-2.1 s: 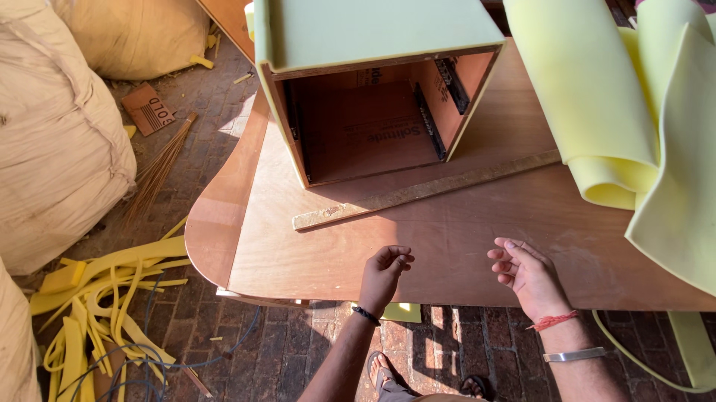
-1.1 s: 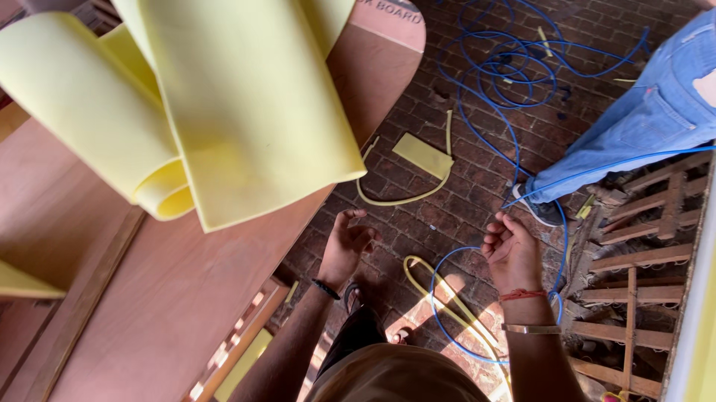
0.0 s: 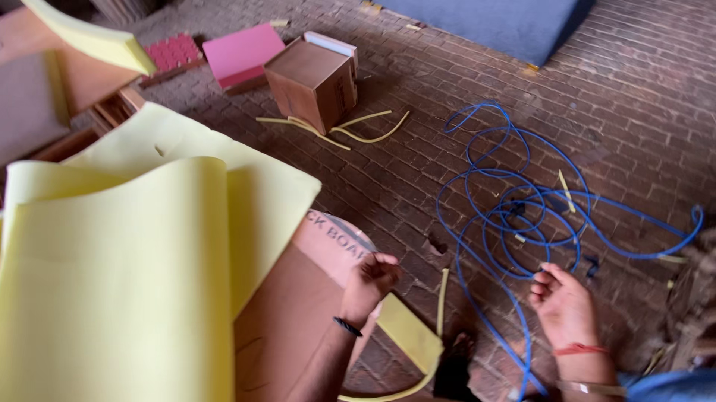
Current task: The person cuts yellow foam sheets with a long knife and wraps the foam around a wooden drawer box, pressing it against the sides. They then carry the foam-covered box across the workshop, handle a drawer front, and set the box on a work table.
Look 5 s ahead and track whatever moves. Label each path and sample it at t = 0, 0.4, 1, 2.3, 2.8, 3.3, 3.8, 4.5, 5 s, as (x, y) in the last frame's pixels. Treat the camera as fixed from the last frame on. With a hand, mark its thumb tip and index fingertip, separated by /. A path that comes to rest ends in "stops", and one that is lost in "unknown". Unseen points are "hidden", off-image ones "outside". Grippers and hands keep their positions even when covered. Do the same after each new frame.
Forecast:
white-lined drawer with plywood front: (332, 46) (332, 46) (332, 46) (332, 46) (332, 46) (311, 52) (314, 62) (321, 53) (332, 79)
left hand: (396, 274)/(395, 263) (416, 155)/(411, 149) (428, 17)/(423, 13) outside outside/(347, 1) (336, 46)/(331, 58) (324, 62)/(321, 62) (337, 41)/(336, 46) (354, 96)/(354, 100)
right hand: (555, 269)/(547, 270) (501, 139)/(497, 141) (440, 15)/(434, 15) outside outside (331, 16)/(331, 19) (312, 27)/(313, 30) (301, 50)/(302, 52) (299, 79)/(301, 81)

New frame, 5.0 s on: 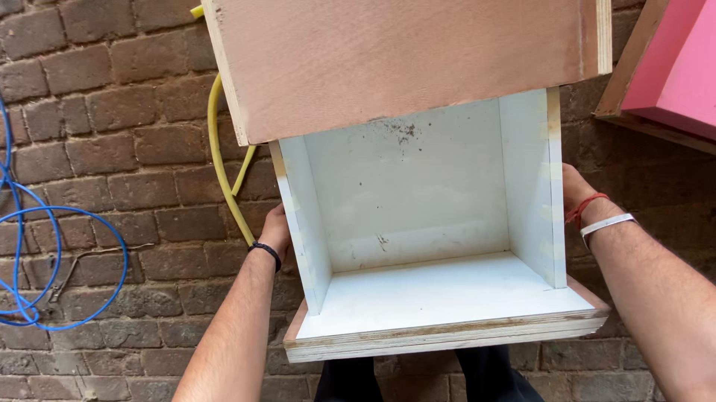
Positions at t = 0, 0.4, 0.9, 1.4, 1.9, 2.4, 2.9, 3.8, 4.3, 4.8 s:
white-lined drawer with plywood front: (423, 223) (425, 223) (419, 217) (418, 218) (423, 220) (428, 226) (423, 221) (420, 229) (415, 279) (359, 299)
left hand: (296, 208)/(303, 203) (297, 210)/(303, 206) (292, 202)/(306, 206) (290, 203)/(302, 203) (291, 204)/(300, 201) (301, 212)/(304, 210) (296, 207)/(302, 204) (300, 220)/(308, 219) (311, 271)/(318, 267) (217, 330)/(247, 330)
right hand: (538, 169)/(530, 173) (538, 165)/(527, 173) (547, 159)/(531, 167) (544, 166)/(533, 169) (544, 161)/(532, 171) (546, 166)/(531, 185) (545, 164)/(530, 175) (544, 184)/(526, 187) (537, 242)/(522, 244) (418, 278)/(417, 293)

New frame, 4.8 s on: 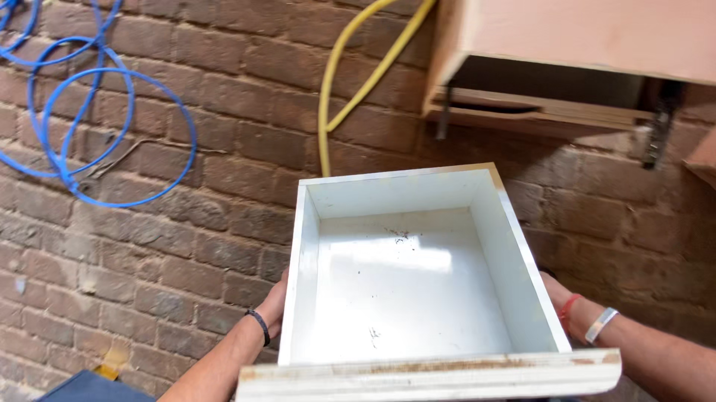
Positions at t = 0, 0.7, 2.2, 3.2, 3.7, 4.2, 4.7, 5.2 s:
plywood cabinet box with drawer slides: (571, 45) (571, 45) (560, 25) outside outside outside outside outside
white-lined drawer with plywood front: (414, 285) (207, 102) outside stops
white-lined drawer with plywood front: (543, 115) (543, 115) hidden outside outside outside outside outside
left hand: (299, 262)/(316, 274) (319, 152)/(303, 129) (457, 96)/(457, 106) outside outside outside outside outside
right hand: (517, 275)/(506, 290) (465, 229)/(461, 227) (668, 103)/(596, 138) outside (701, 28)/(705, 32) outside outside outside

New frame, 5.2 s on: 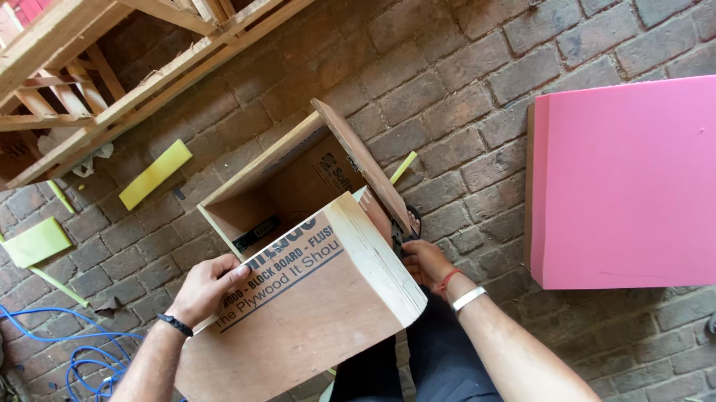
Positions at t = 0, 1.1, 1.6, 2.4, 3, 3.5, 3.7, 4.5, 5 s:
plywood cabinet box with drawer slides: (304, 184) (288, 180) (293, 168) stops
white-lined drawer with plywood front: (300, 299) (308, 298) (322, 283) (332, 270) (332, 274) (365, 268) (365, 266) (365, 271) (358, 274)
left hand: (248, 269)/(242, 281) (274, 257)/(263, 264) (281, 256)/(274, 256) (267, 235)/(262, 253) (255, 241)/(253, 249) unknown
right hand: (406, 246)/(404, 248) (387, 197)/(387, 222) (413, 207)/(401, 226) (451, 201)/(433, 212) (423, 215)/(418, 235) (422, 211)/(424, 234) (424, 211)/(427, 236) (433, 216)/(435, 235) (435, 220)/(436, 237)

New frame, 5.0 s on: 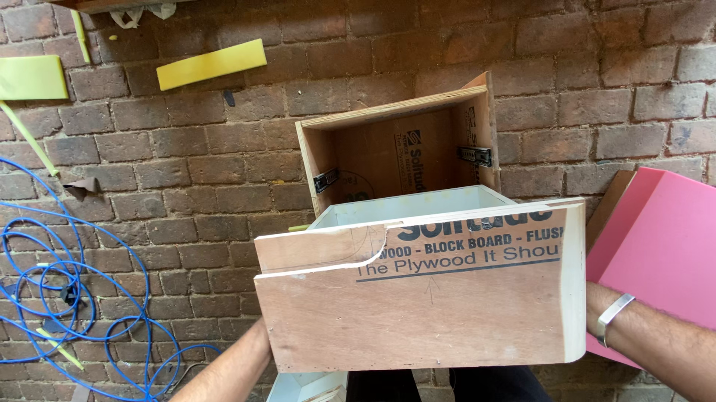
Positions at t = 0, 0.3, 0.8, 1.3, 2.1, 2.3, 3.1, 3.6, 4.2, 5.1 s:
white-lined drawer with plywood front: (421, 281) (422, 282) (428, 281) (436, 288) outside outside (474, 351) (458, 359) stops
left hand: (323, 260)/(337, 264) (321, 264)/(335, 268) (319, 273)/(333, 277) (306, 287)/(320, 289) (335, 357)/(350, 350) (352, 359)/(367, 352) (384, 317)/(390, 313) (365, 315)/(364, 308) outside outside
right hand: (529, 262)/(513, 277) (531, 262)/(515, 275) (540, 254)/(522, 264) (566, 264)/(545, 271) (619, 351)/(591, 339) (637, 367)/(607, 350) (540, 288)/(529, 282) (562, 290)/(562, 283) outside outside

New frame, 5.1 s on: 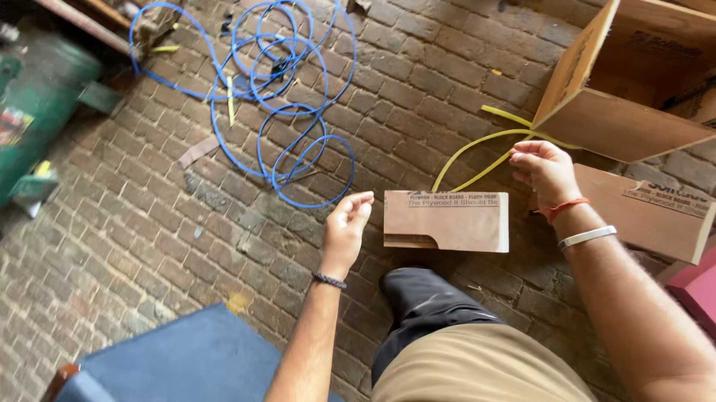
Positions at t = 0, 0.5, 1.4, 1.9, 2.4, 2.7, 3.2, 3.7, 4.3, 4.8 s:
plywood cabinet box with drawer slides: (632, 76) (632, 76) (632, 76) (632, 76) (632, 76) (637, 108) (614, 128) (599, 72) outside outside
left hand: (369, 206)/(372, 195) (332, 115)/(339, 108) outside outside (626, 9)/(623, 18) (593, 17)/(587, 26) (566, 5)/(560, 14) outside/(540, 9) outside outside
right hand: (517, 154)/(518, 146) (497, 105)/(489, 114) (581, 102)/(568, 107) (607, 92)/(596, 93) (645, 40)/(628, 52) (652, 47)/(638, 68) (628, 76)/(616, 86) (619, 77)/(611, 87) outside outside

